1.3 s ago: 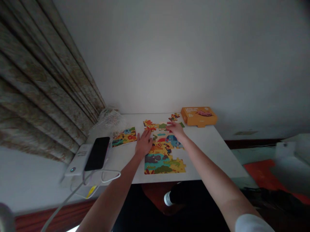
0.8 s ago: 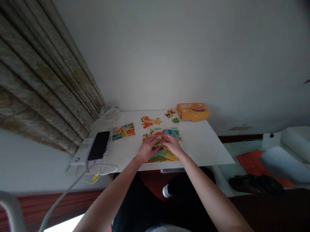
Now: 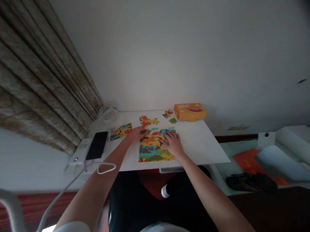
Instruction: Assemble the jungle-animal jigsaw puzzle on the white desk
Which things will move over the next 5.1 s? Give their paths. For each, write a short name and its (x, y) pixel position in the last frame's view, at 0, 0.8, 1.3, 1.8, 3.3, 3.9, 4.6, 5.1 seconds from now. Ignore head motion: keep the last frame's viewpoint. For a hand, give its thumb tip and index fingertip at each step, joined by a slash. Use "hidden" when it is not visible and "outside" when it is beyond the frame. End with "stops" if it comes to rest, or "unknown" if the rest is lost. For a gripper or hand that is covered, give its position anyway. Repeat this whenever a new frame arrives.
green treetop puzzle piece: (173, 121) (173, 121) (173, 121) (173, 121) (178, 129) (177, 130) stops
left hand: (147, 134)/(146, 132) (149, 138)/(148, 132) (149, 144)/(148, 135) (146, 144)/(146, 136) (145, 143)/(146, 137) (145, 143)/(146, 137) (144, 142)/(146, 138) (157, 128)/(158, 124)
right hand: (161, 141)/(162, 135) (162, 140)/(163, 135) (161, 141)/(162, 136) (173, 124)/(176, 122) (179, 126)/(179, 124) (176, 128)/(176, 127) (175, 128)/(175, 127) (171, 129)/(174, 127)

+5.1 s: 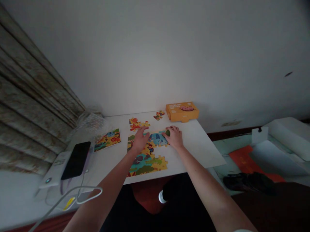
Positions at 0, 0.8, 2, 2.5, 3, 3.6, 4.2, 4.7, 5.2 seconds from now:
orange, red and yellow puzzle piece: (161, 113) (162, 113) (171, 129) (172, 130) (184, 130) stops
brown, green and yellow puzzle piece: (157, 117) (157, 117) (157, 117) (157, 117) (157, 117) (157, 117) (158, 117) (168, 135) (170, 144)
left hand: (147, 133)/(149, 128) (162, 115)/(159, 112) (158, 152)/(158, 144) (158, 156)/(156, 145) (158, 156)/(156, 145) (156, 134)/(155, 129) (159, 120)/(157, 116) (171, 136)/(169, 137) (174, 146)/(172, 144)
right hand: (163, 132)/(166, 129) (164, 130)/(167, 128) (173, 127)/(175, 125) (173, 127)/(175, 126) (187, 130)/(187, 128) (184, 130)/(184, 129) (183, 128)/(184, 128) (185, 127)/(186, 128) (176, 142)/(175, 141)

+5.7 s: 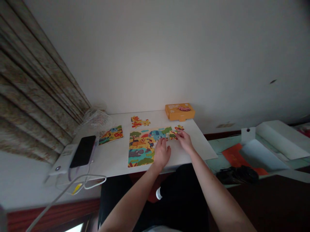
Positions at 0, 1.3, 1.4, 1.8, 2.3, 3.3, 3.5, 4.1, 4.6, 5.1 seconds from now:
orange, red and yellow puzzle piece: (179, 128) (179, 128) (179, 129) (181, 130) (179, 140) (172, 144) stops
left hand: (168, 146)/(168, 140) (161, 148)/(163, 145) (162, 151)/(162, 145) (162, 153)/(161, 146) (162, 152)/(161, 146) (161, 153)/(161, 146) (161, 153)/(161, 147) (143, 132)/(145, 129) (135, 127)/(136, 121) unknown
right hand: (175, 133)/(175, 131) (177, 132)/(180, 129) (178, 132)/(181, 127) (178, 131)/(182, 127) (179, 145)/(181, 139) (171, 148)/(168, 144) stops

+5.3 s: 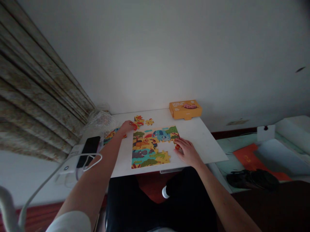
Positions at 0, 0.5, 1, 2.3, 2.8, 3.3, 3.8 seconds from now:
red and orange lion puzzle piece: (135, 126) (134, 127) (168, 146) (172, 145) (173, 146) (170, 146) (170, 146)
left hand: (135, 128)/(134, 125) (135, 126)/(133, 125) (164, 147)/(166, 140) (168, 151)/(176, 145) (173, 151)/(176, 145) (151, 128)/(149, 123) (142, 125)/(138, 122)

